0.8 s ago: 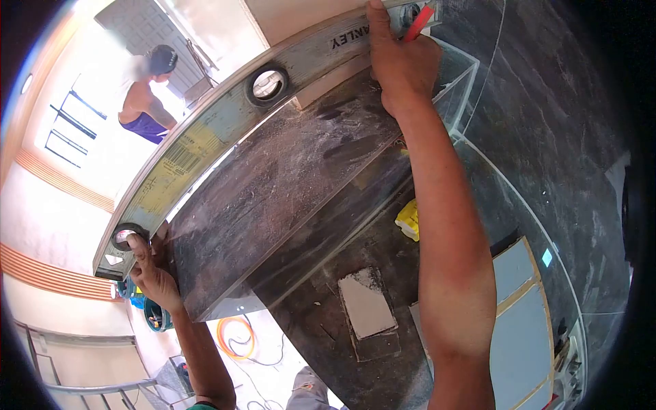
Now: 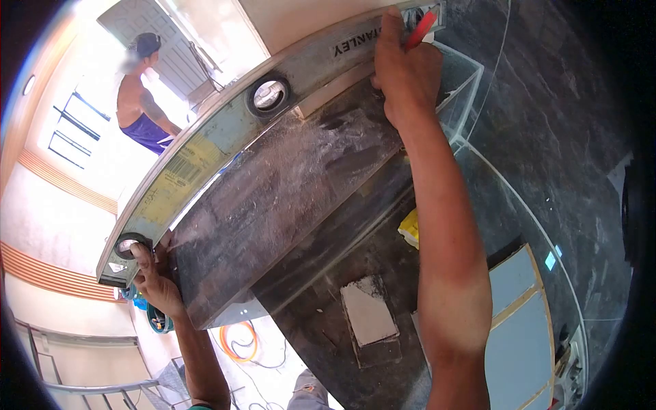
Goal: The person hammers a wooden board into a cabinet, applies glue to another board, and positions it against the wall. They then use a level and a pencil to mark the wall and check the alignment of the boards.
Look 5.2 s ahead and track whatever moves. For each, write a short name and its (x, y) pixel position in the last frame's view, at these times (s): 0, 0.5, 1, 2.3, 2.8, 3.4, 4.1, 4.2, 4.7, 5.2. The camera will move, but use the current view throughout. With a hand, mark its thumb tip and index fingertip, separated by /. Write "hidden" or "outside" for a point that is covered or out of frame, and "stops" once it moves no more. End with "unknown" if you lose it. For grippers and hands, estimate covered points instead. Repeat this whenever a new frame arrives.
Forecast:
long metal Stanley spirit level: (238, 118) (240, 117) (261, 121) (270, 125) stops
red carpenter pencil: (420, 31) (421, 30) (461, 21) outside (418, 2) (251, 83) (453, 0) (452, 0) (335, 47) (234, 316)
left hand: (133, 247)/(140, 236) (130, 251)/(149, 234) (139, 246)/(152, 244) (150, 249)/(154, 243) (150, 250)/(155, 244) (154, 248)/(157, 243) (152, 249)/(160, 246) (152, 247)/(159, 244) (153, 246)/(160, 240) (156, 239)/(167, 229)
right hand: (387, 8)/(391, 41) (394, 19)/(385, 56) (456, 31)/(459, 24) outside/(446, 4) (423, 0)/(411, 3) (255, 60)/(256, 69) outside outside/(444, 0) (323, 41)/(328, 40) (232, 342)/(240, 280)

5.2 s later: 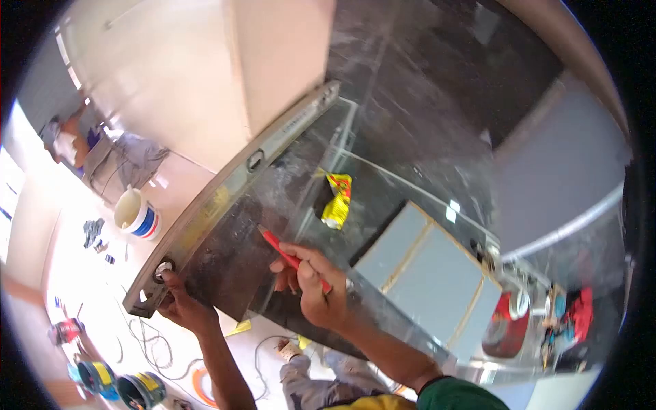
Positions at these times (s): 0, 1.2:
long metal Stanley spirit level: (241, 172) (378, 377)
left hand: (168, 276)/(166, 269) (236, 373)/(223, 334)
right hand: (303, 267)/(284, 246) (452, 404)/(498, 396)

